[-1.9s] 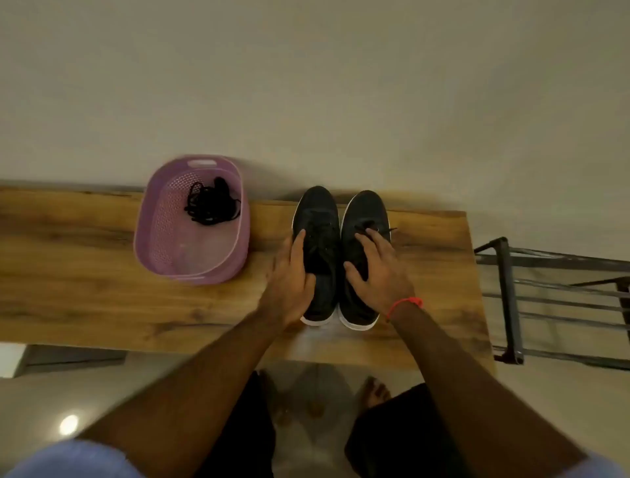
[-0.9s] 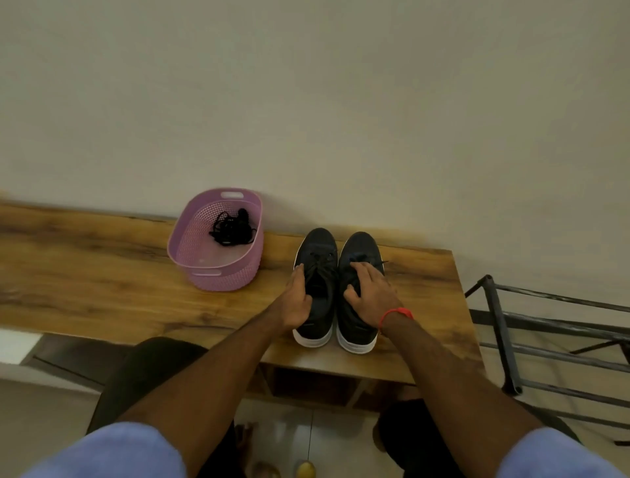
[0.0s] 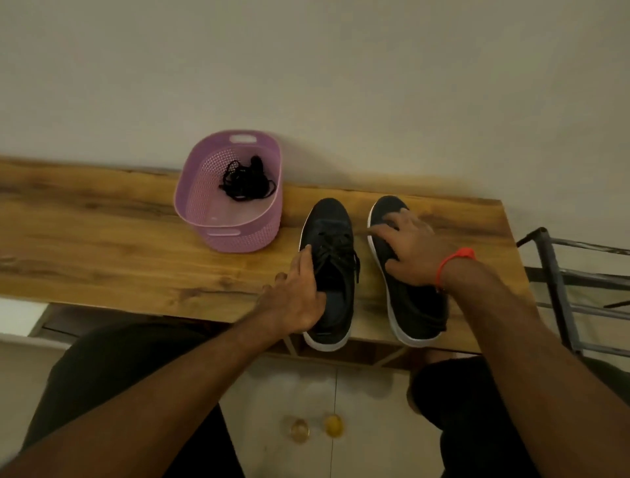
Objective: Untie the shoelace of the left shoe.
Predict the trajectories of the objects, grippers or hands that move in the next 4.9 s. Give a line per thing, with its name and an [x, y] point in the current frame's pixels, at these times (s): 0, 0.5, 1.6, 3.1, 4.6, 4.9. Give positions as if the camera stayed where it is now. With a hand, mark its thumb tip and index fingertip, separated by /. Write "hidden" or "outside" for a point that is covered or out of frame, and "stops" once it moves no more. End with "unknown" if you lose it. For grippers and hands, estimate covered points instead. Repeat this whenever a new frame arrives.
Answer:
black sneaker with white sole: [329, 272] [328, 271] [318, 286] stops
black shoelace: [333, 250] [333, 250] [332, 266] [325, 267] stops
left hand: [323, 293]/[310, 243] [324, 277]/[318, 238] [322, 302]/[323, 242] [308, 250]/[327, 234] [316, 276]/[315, 274] [314, 280]/[312, 275]
right hand: [387, 264]/[365, 229] [345, 254]/[335, 239] [346, 265]/[336, 244] [339, 259]/[333, 251] [337, 262]/[327, 245] [321, 290]/[320, 237]

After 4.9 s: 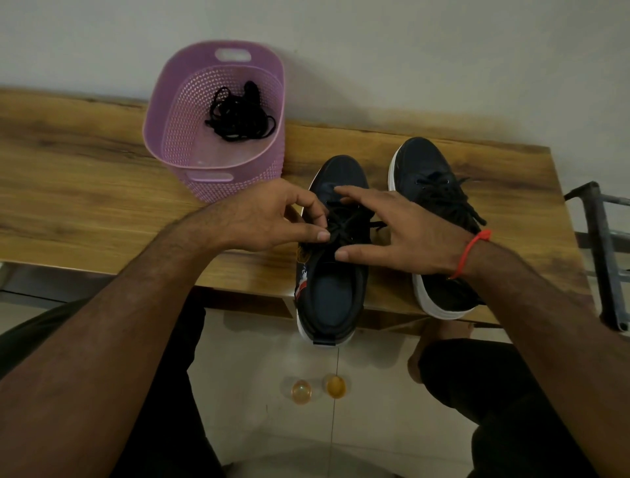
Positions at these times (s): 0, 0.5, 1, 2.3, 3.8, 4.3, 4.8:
black shoelace: [341, 226] [334, 223] [335, 225] [329, 220] [354, 227] [357, 228] [352, 230]
left hand: [330, 240]/[329, 233] [294, 187]/[288, 186] [301, 211]/[322, 188] [263, 189]/[250, 196] [343, 267]/[347, 194] stops
right hand: [339, 252]/[336, 186] [344, 255]/[340, 184] [344, 254]/[340, 184] [352, 256]/[344, 196] [372, 223]/[376, 229] [386, 209]/[369, 201] [373, 246]/[377, 242]

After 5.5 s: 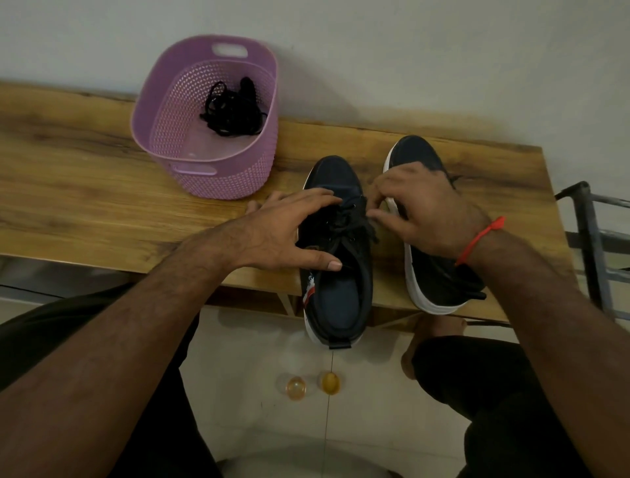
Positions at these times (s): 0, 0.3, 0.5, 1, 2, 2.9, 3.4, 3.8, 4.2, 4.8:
black shoelace: [348, 219] [353, 213] [349, 220] [343, 220] [343, 218] [340, 201] [337, 205] [340, 211] stops
left hand: [339, 267]/[340, 197] [338, 268]/[341, 198] [338, 231]/[344, 199] [338, 222]/[341, 219] [336, 222]/[339, 217] [234, 105]/[279, 115] [315, 189]/[308, 166] [340, 225]/[334, 221] [334, 232]/[329, 224] [327, 221]/[321, 224]
right hand: [369, 211]/[371, 211] [402, 176]/[402, 155] [359, 209]/[360, 207] [346, 228]/[349, 222] [349, 230]/[347, 225] [488, 109]/[459, 119] [379, 181]/[376, 176] [345, 228]/[343, 220] [340, 234]/[345, 226] [355, 216]/[355, 216]

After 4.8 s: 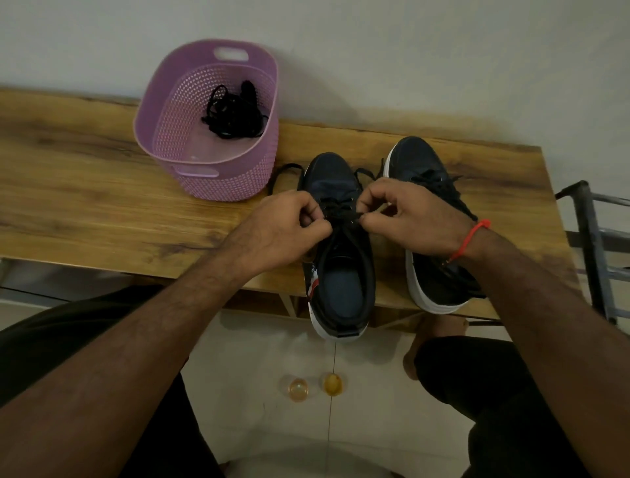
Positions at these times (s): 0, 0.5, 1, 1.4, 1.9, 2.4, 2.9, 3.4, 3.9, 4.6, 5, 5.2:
black sneaker with white sole: [339, 246] [339, 246] [339, 246] [339, 246] [342, 244] [339, 242] [350, 244] [352, 246] [344, 244] stops
black shoelace: [341, 213] [345, 202] [338, 195] [338, 207] [339, 210] [339, 210] [351, 212] [355, 213] [339, 213] [342, 207] [337, 203] [335, 202]
left hand: [328, 221]/[323, 224] [329, 201]/[334, 205] [237, 106]/[259, 95] [299, 174]/[255, 132] [341, 248]/[307, 150] [318, 247]/[297, 164] [357, 223]/[350, 201] [355, 221]/[346, 209] [339, 225]/[346, 198] [327, 199]/[328, 179] [318, 184]/[307, 180] [315, 183]/[305, 166]
right hand: [356, 216]/[356, 217] [394, 179]/[392, 182] [482, 99]/[465, 95] [398, 158]/[426, 102] [345, 242]/[346, 156] [374, 233]/[372, 167] [360, 227]/[372, 217] [360, 225]/[377, 229] [349, 229]/[361, 221] [354, 224]/[367, 221] stops

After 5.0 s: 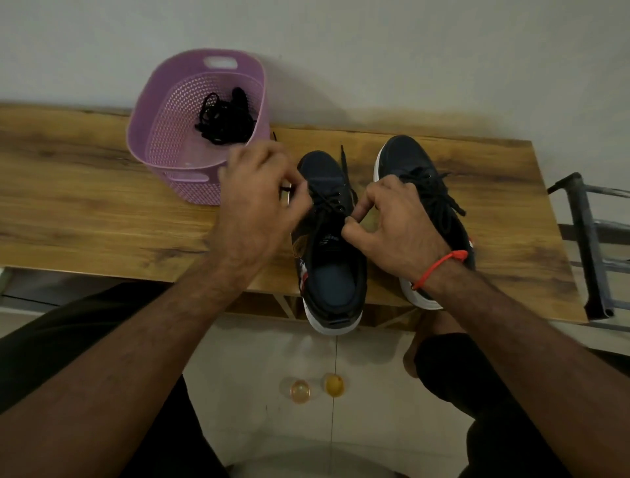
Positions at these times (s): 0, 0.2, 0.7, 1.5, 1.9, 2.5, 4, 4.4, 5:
left hand: [303, 185]/[294, 181] [301, 184]/[291, 168] [293, 181]/[278, 181] [304, 183]/[293, 174] [304, 184]/[290, 183] [333, 212]/[324, 207] [317, 227]/[313, 176] stops
right hand: [341, 222]/[353, 220] [341, 222]/[353, 220] [342, 221]/[352, 219] [343, 221]/[357, 222] [344, 222]/[358, 221] [344, 220]/[357, 220] [348, 205]/[350, 193] [324, 225]/[327, 217] [324, 226]/[327, 216]

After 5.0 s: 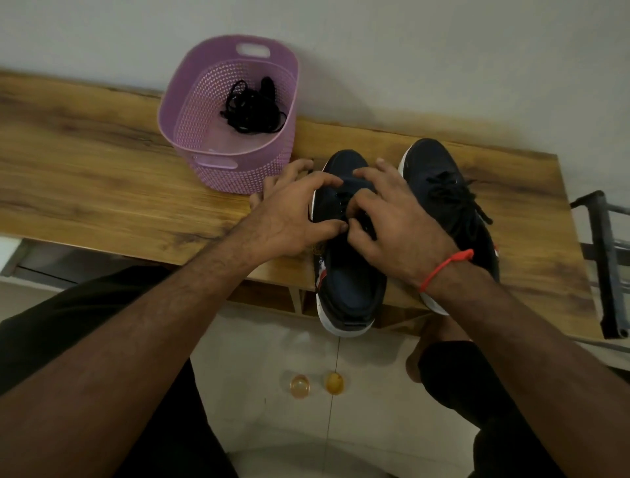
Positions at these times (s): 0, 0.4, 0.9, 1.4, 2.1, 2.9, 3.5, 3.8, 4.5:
black shoelace: [345, 205] [346, 205] [357, 206] [358, 206] [361, 201] [361, 206] [365, 205] [364, 204] [363, 200]
left hand: [342, 224]/[341, 176] [342, 225]/[341, 176] [344, 225]/[339, 175] [345, 225]/[338, 176] [345, 225]/[338, 177] [338, 213]/[346, 170] [361, 222]/[356, 197] [359, 213]/[350, 204] [353, 188]/[350, 183]
right hand: [349, 223]/[352, 213] [348, 221]/[355, 215] [367, 201]/[371, 195] [376, 188]/[378, 190] [408, 167]/[411, 168] [377, 216]/[388, 216] [369, 215]/[377, 212] stops

